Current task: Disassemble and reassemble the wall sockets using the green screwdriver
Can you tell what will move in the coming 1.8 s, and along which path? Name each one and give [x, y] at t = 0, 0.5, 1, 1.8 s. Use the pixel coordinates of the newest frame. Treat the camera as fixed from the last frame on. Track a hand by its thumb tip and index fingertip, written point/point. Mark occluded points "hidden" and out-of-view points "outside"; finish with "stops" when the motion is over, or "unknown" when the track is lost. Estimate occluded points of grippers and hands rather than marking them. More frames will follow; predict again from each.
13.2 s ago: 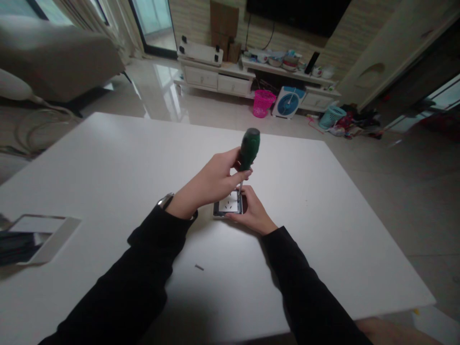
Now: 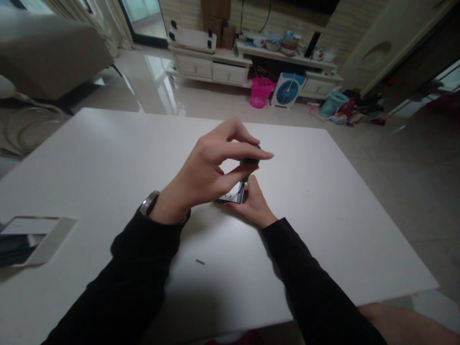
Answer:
left hand: [255, 166]/[276, 158] [260, 170]/[271, 166] [255, 172]/[271, 157] [261, 171]/[263, 166]

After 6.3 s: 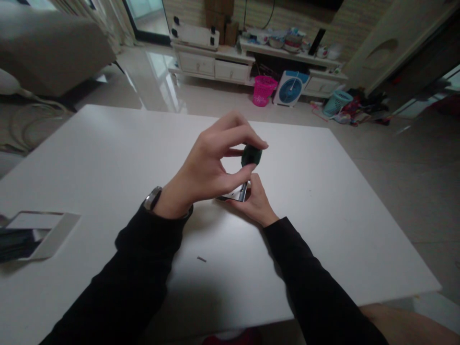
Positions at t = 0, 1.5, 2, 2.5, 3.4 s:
left hand: [262, 168]/[270, 151] [261, 162]/[269, 154] [259, 158]/[267, 150] [264, 163]/[260, 157] [253, 169]/[272, 165]

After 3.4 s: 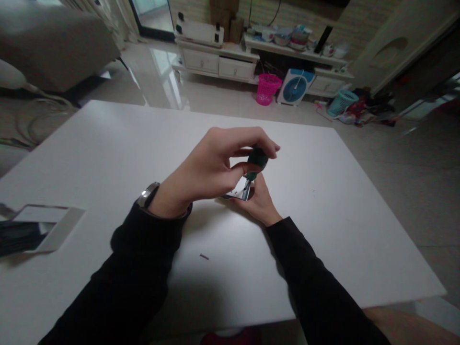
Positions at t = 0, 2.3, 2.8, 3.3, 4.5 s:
green screwdriver: [255, 164] [257, 163] [258, 161] [258, 159] [232, 131]
left hand: [257, 167]/[278, 163] [266, 170]/[280, 163] [265, 167]/[284, 159] [267, 165]/[285, 155] [252, 126]/[243, 80]

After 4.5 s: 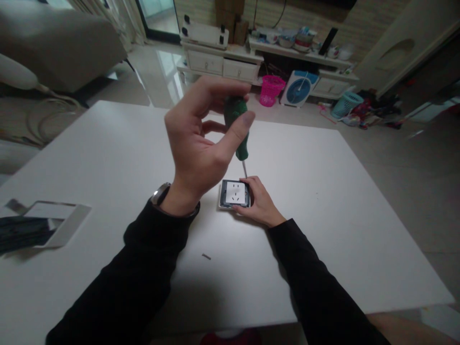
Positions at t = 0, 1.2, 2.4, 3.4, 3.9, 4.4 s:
green screwdriver: [239, 134] [255, 157] [165, 224] [186, 231] [199, 247] [200, 250]
white wall socket with dark frame: [235, 194] [234, 193] [256, 244] [259, 252] stops
small metal screw: [206, 256] [206, 256] [206, 256] [217, 257] [246, 261] [249, 251]
left hand: [259, 130]/[251, 85] [278, 135]/[273, 115] [169, 209]/[168, 186] [187, 219]/[182, 194] [182, 234]/[181, 198] [182, 238]/[178, 200]
right hand: [232, 208]/[238, 182] [228, 205]/[239, 184] [255, 260]/[251, 224] [262, 275]/[258, 267] [249, 281]/[245, 264] [248, 276]/[252, 274]

